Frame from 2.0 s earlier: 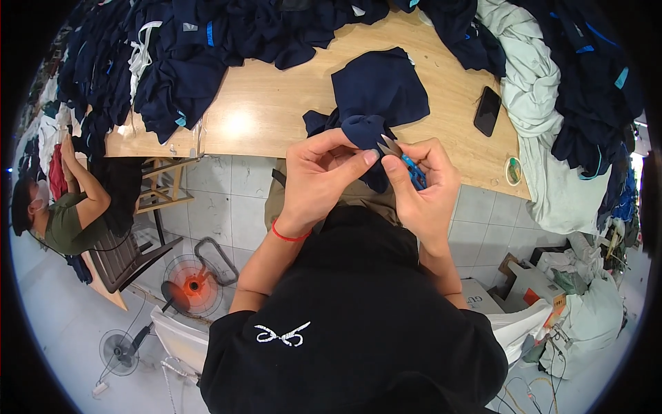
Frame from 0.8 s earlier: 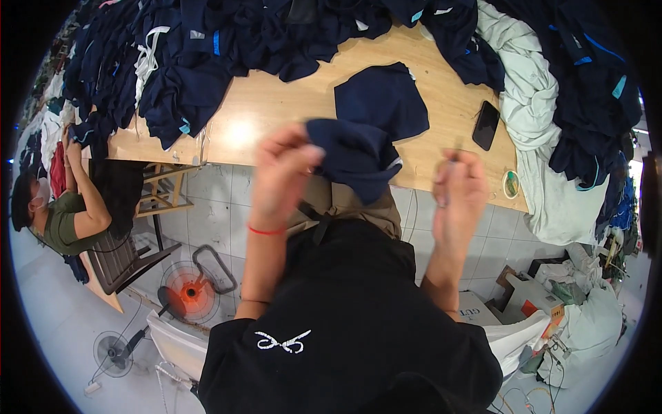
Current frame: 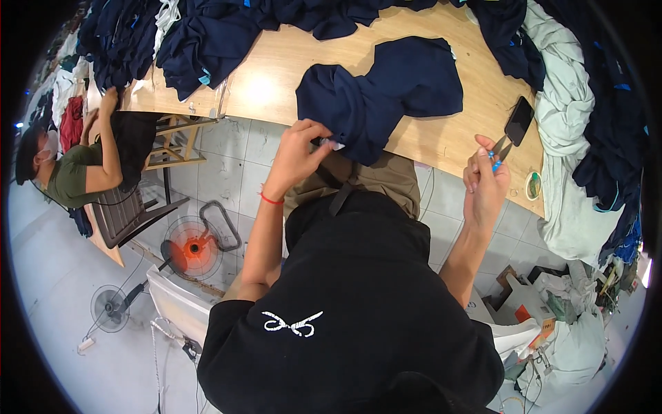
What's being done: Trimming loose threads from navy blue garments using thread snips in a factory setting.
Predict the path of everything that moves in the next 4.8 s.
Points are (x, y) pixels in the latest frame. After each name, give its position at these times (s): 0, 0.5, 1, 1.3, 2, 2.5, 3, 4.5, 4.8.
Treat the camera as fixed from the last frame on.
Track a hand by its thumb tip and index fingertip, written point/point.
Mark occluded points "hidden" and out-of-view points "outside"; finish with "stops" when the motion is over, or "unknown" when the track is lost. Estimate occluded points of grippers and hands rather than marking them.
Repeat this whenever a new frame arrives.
blue-handled thread snips: (498, 157) (483, 157) (461, 158) (410, 163) (434, 165) (426, 158) (423, 153) (513, 138) (457, 143)
navy shorts with white trim: (374, 95) (398, 85) (400, 85) (403, 84) (410, 82) (423, 78) (422, 78) (379, 72) (383, 73)
left hand: (329, 140)/(332, 130) (363, 140)/(374, 120) (373, 152)/(378, 116) (382, 154)/(378, 116) (384, 140)/(373, 111) (400, 147)/(384, 118) (399, 146)/(380, 120) (293, 84)/(284, 76) (345, 133)/(330, 110)
right hand: (481, 149)/(477, 138) (465, 148)/(460, 135) (439, 150)/(439, 133) (401, 149)/(401, 141) (415, 158)/(433, 148) (411, 151)/(433, 153) (411, 151)/(432, 154) (502, 124)/(505, 124) (447, 135)/(459, 128)

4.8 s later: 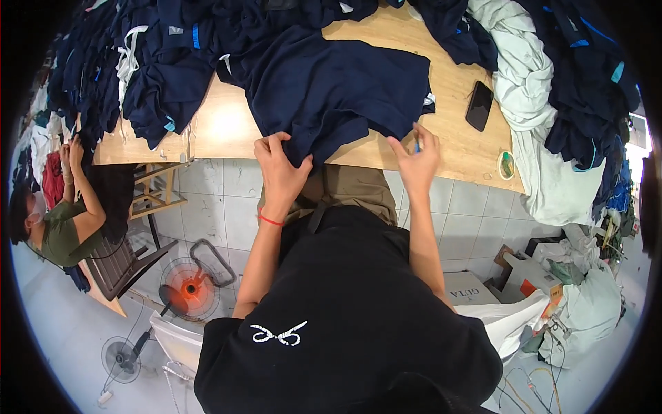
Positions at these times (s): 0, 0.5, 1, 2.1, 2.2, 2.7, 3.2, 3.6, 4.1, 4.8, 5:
blue-handled thread snips: (417, 143) hidden hidden (504, 141) (494, 136) (412, 156) (409, 151) (359, 159) (365, 154) (410, 111) (400, 89)
navy shorts with white trim: (331, 91) (327, 113) (315, 138) (316, 144) (316, 137) (331, 121) (310, 132) (299, 141) (302, 145) (311, 140) (316, 126)
left hand: (305, 156)/(286, 137) (232, 136)/(243, 126) (187, 147)/(193, 142) (183, 149)/(191, 141) (198, 136)/(208, 129) (292, 156)/(283, 143) (268, 155)/(259, 108) (288, 197)/(281, 108) (288, 150)/(286, 133) (315, 172)/(308, 157) (313, 161)/(308, 131)
right hand: (405, 137)/(416, 127) (437, 123)/(432, 118) (490, 120)/(480, 115) (496, 129)/(486, 127) (481, 125)/(473, 124) (405, 141)/(405, 150) (388, 139)/(380, 130) (324, 148)/(327, 127) (332, 151)/(341, 139) (373, 101)/(369, 108) (378, 79)/(370, 74)

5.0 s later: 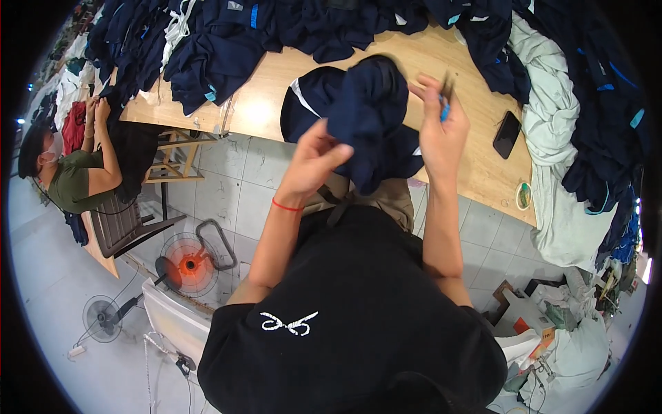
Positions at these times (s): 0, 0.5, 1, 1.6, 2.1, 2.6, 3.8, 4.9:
blue-handled thread snips: (446, 101) (427, 151) (408, 142) (336, 230) (392, 136) hidden (427, 121) (447, 134)
navy shorts with white trim: (362, 122) (337, 118) (339, 138) (338, 122) (315, 139) (424, 150) (412, 106) (366, 109)
left hand: (354, 153)/(353, 125) (316, 141)/(311, 93) (330, 150)/(330, 112) (336, 136)/(333, 112) (272, 159)/(273, 144) (461, 184)/(432, 160) (365, 113)/(369, 104) (317, 105)/(316, 95)
right hand: (428, 88)/(420, 84) (395, 138)/(392, 124) (378, 142)/(377, 137) (336, 207)/(322, 187) (381, 132)/(377, 131) (411, 139)/(420, 118) (409, 121)/(424, 119) (430, 126)/(432, 127)

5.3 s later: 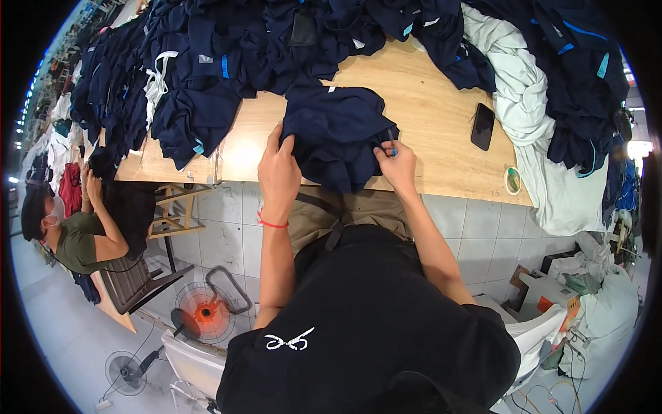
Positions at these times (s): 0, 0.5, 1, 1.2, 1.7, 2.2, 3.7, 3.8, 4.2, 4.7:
blue-handled thread snips: (393, 147) (559, 171) (602, 325) (622, 226) (529, 174) (405, 136) (364, 126) (364, 127) (366, 128) (372, 132)
navy shorts with white trim: (336, 135) (421, 106) (553, 256) (548, 251) (640, 162) hidden hidden hidden hidden hidden
navy shorts with white trim: hidden hidden hidden hidden hidden (299, 41) (288, 46) (285, 59) (291, 105) (276, 95)
left hand: (283, 155)/(292, 134) (249, 97)/(265, 71) (392, 73)/(389, 36) (292, 86)/(290, 66) (204, 147)/(200, 136) (315, 75)/(309, 63) (290, 73)/(285, 75) (286, 121)/(286, 122) (297, 203)/(296, 200) (344, 169)/(349, 170)
right hand: (381, 148)/(387, 144) (536, 149)/(549, 121) (599, 281)/(595, 267) (619, 218)/(617, 218) unknown

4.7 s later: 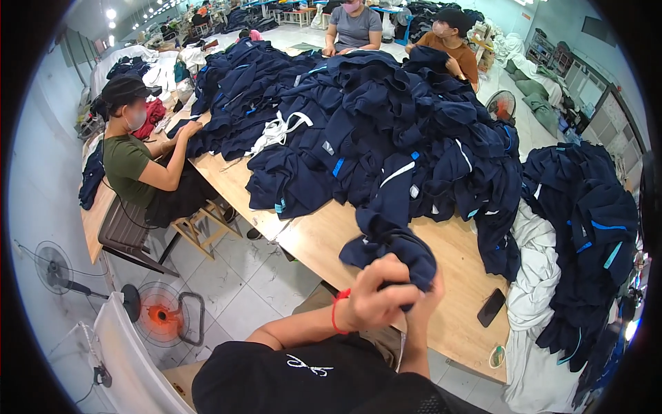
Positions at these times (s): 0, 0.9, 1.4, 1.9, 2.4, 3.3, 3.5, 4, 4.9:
blue-handled thread snips: (409, 280) (415, 290) (554, 329) (462, 333) (457, 349) (472, 344) (492, 346) (499, 347) (487, 351)
navy shorts with white trim: (391, 228) (387, 255) (438, 248) (432, 282) (422, 294) (404, 287) (403, 281) (390, 276) (408, 284)
left hand: (405, 291)/(415, 291) (328, 280)/(330, 273) (303, 185)/(304, 179) (411, 304)/(415, 288) (359, 258)/(359, 256) (323, 260)/(330, 257) (310, 245)/(321, 238) (313, 250)/(322, 242) (303, 247)/(318, 241)
right hand: (407, 273)/(423, 254) (411, 287)/(415, 279) (547, 303)/(559, 293) (453, 321)/(463, 316) (456, 345)/(459, 343) (469, 333)/(476, 331) (487, 331)/(493, 332) (493, 330)/(501, 331) (485, 333)/(490, 334)

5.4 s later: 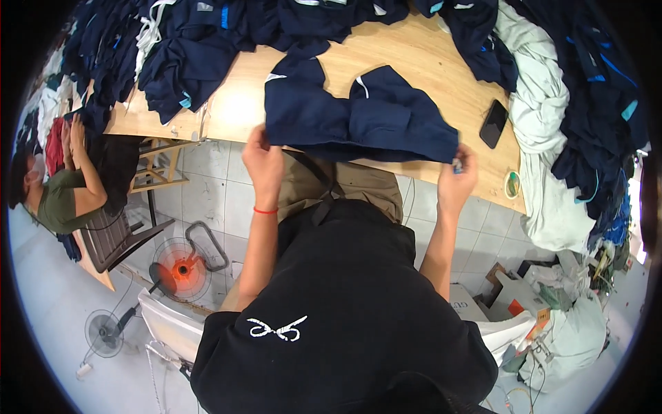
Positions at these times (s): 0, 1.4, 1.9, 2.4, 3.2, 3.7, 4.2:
blue-handled thread snips: (457, 165) (529, 140) (441, 173) (437, 188) (440, 184) (451, 178) (376, 171)
navy shorts with white trim: (354, 119) (395, 109) (369, 86) (353, 111) (356, 111) (351, 108) (354, 101)
left hand: (276, 133)/(271, 124) (190, 41)/(189, 17) (261, 139)/(247, 123) (268, 159)/(266, 148) (275, 155)/(271, 137) (288, 155)/(283, 141) (314, 147)/(307, 135)
right hand: (447, 161)/(459, 150) (517, 131)/(532, 117) (433, 166)/(449, 152) (432, 173)/(435, 177) (432, 169)/(436, 173) (432, 162)/(441, 158) (332, 163)/(335, 141)

